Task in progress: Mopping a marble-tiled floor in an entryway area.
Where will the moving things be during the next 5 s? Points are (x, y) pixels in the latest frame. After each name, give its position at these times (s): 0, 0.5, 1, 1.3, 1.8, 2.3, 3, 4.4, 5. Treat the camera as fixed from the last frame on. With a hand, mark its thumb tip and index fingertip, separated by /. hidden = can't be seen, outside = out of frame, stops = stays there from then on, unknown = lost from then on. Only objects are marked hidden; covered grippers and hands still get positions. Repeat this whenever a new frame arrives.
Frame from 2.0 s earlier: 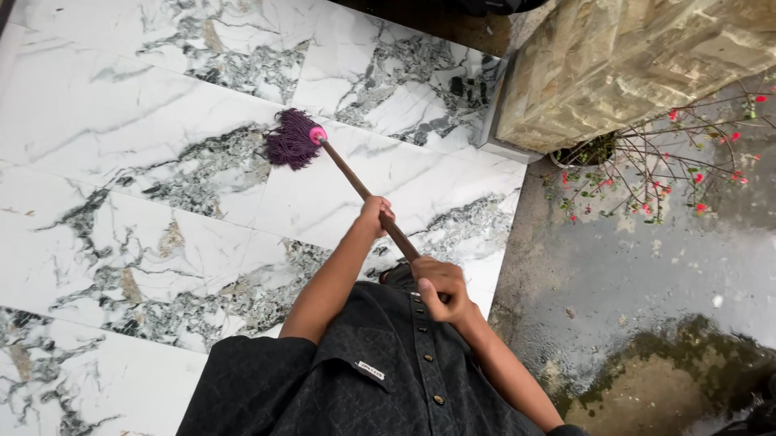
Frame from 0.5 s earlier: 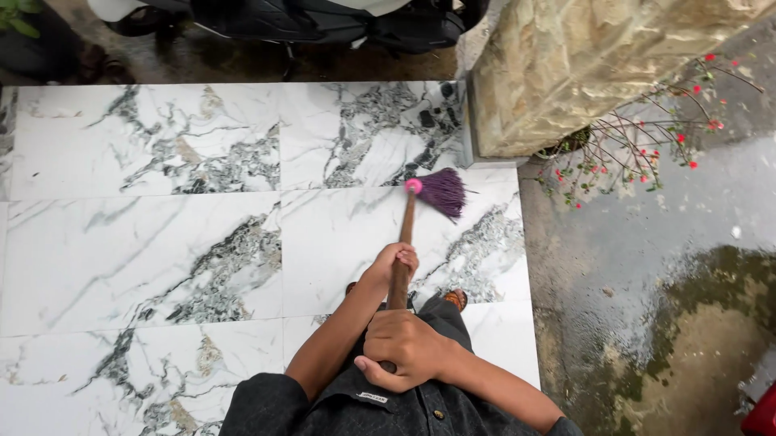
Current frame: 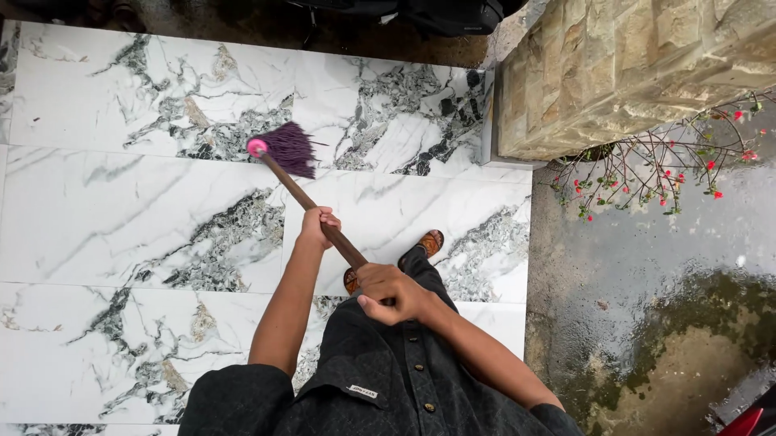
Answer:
purple string mop with wooden handle: (301, 197) (393, 156) (496, 134) (492, 113) (459, 77) (422, 144) (363, 180) (290, 55) (179, 147)
left hand: (330, 209)/(318, 216) (416, 189)/(405, 192) (502, 182)/(495, 179) (483, 158)/(471, 154) (451, 128)/(439, 124) (417, 206)/(405, 195) (364, 222)/(357, 211) (301, 130)/(290, 118) (207, 203)/(198, 188)
right hand: (361, 298)/(388, 304) (495, 247)/(518, 261) (541, 220)/(560, 241) (457, 173)/(475, 188) (383, 96)/(391, 110) (311, 158)/(303, 172) (227, 108)/(221, 120) (97, 8)/(93, 24) outside

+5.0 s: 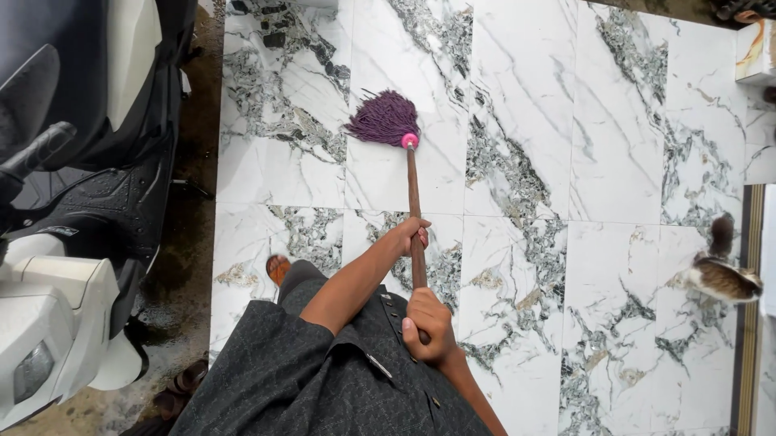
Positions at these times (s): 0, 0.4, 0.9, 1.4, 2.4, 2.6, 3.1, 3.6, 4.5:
purple string mop with wooden handle: (415, 206) (338, 224) (208, 269) (247, 304) (392, 403) (362, 407) (248, 422) (223, 433) outside
left hand: (430, 221)/(420, 226) (363, 225)/(353, 233) (261, 252)/(250, 266) (302, 280)/(293, 293) (413, 373)/(402, 379) (389, 372)/(377, 378) (301, 368)/(288, 383) (286, 362)/(280, 376) (337, 374)/(335, 388)
right hand: (409, 317)/(416, 324) (301, 377)/(316, 375) outside/(221, 431) outside outside outside outside outside outside

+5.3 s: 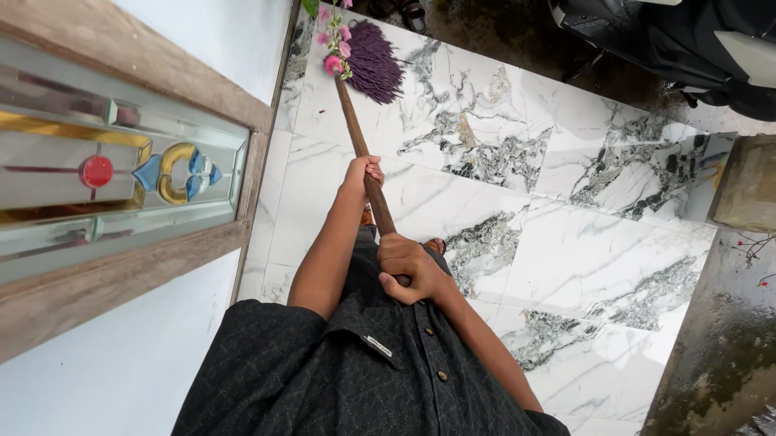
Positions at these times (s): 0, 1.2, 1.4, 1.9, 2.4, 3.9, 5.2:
purple string mop with wooden handle: (359, 142) (498, 309) (496, 325) (403, 319) (311, 349) outside outside
left hand: (379, 157)/(365, 166) (493, 309)/(484, 308) (490, 312)/(477, 311) (405, 289)/(393, 298) (333, 309)/(325, 324) (445, 406)/(433, 411) outside
right hand: (383, 275)/(403, 277) outside outside outside outside outside outside

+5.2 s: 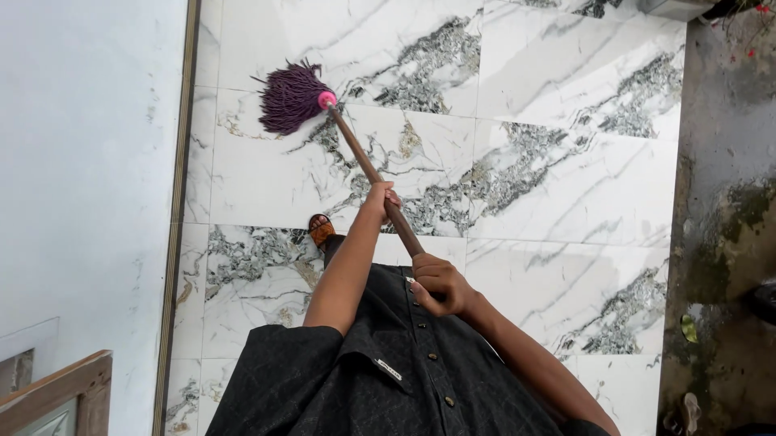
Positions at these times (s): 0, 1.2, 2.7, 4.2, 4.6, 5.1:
purple string mop with wooden handle: (367, 167) (360, 261) (378, 332) (437, 339) (335, 319) (223, 322)
left hand: (393, 179)/(385, 189) (378, 254)/(363, 260) (403, 304)/(393, 316) (437, 319)/(426, 323) (349, 294)/(339, 306) (256, 290)/(253, 304)
right hand: (413, 283)/(429, 294) (304, 429)/(323, 429) outside outside outside outside

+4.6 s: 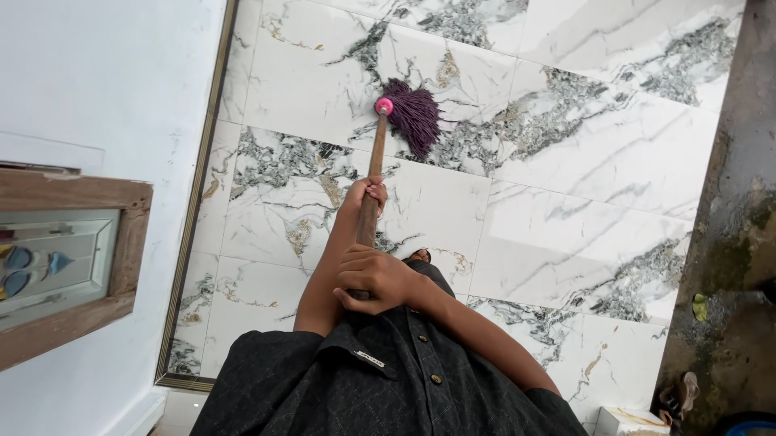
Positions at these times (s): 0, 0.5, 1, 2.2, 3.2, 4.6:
purple string mop with wooden handle: (376, 166) (268, 153) (315, 153) (591, 167) outside outside
left hand: (382, 176)/(370, 186) (292, 161)/(287, 174) (346, 158)/(341, 171) (572, 201)/(562, 197) (409, 27)/(400, 35) outside/(469, 3)
right hand: (336, 293)/(351, 292) (304, 264)/(328, 257) (399, 226)/(418, 235) (607, 222)/(606, 234) (360, 36)/(374, 53) outside

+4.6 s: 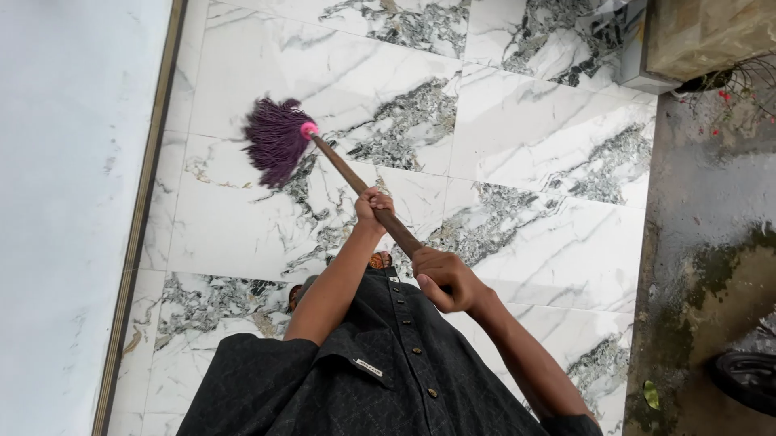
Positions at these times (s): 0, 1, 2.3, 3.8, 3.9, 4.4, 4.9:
purple string mop with wooden handle: (354, 180) (461, 196) (166, 62) (468, 24) (457, 7) outside outside
left hand: (376, 186)/(371, 198) (462, 228)/(455, 224) (222, 103)/(216, 115) (471, 102)/(463, 95) (458, 85)/(450, 80) outside outside
right hand: (420, 278)/(440, 293) (406, 236)/(413, 251) (190, 115)/(228, 123) outside outside outside outside

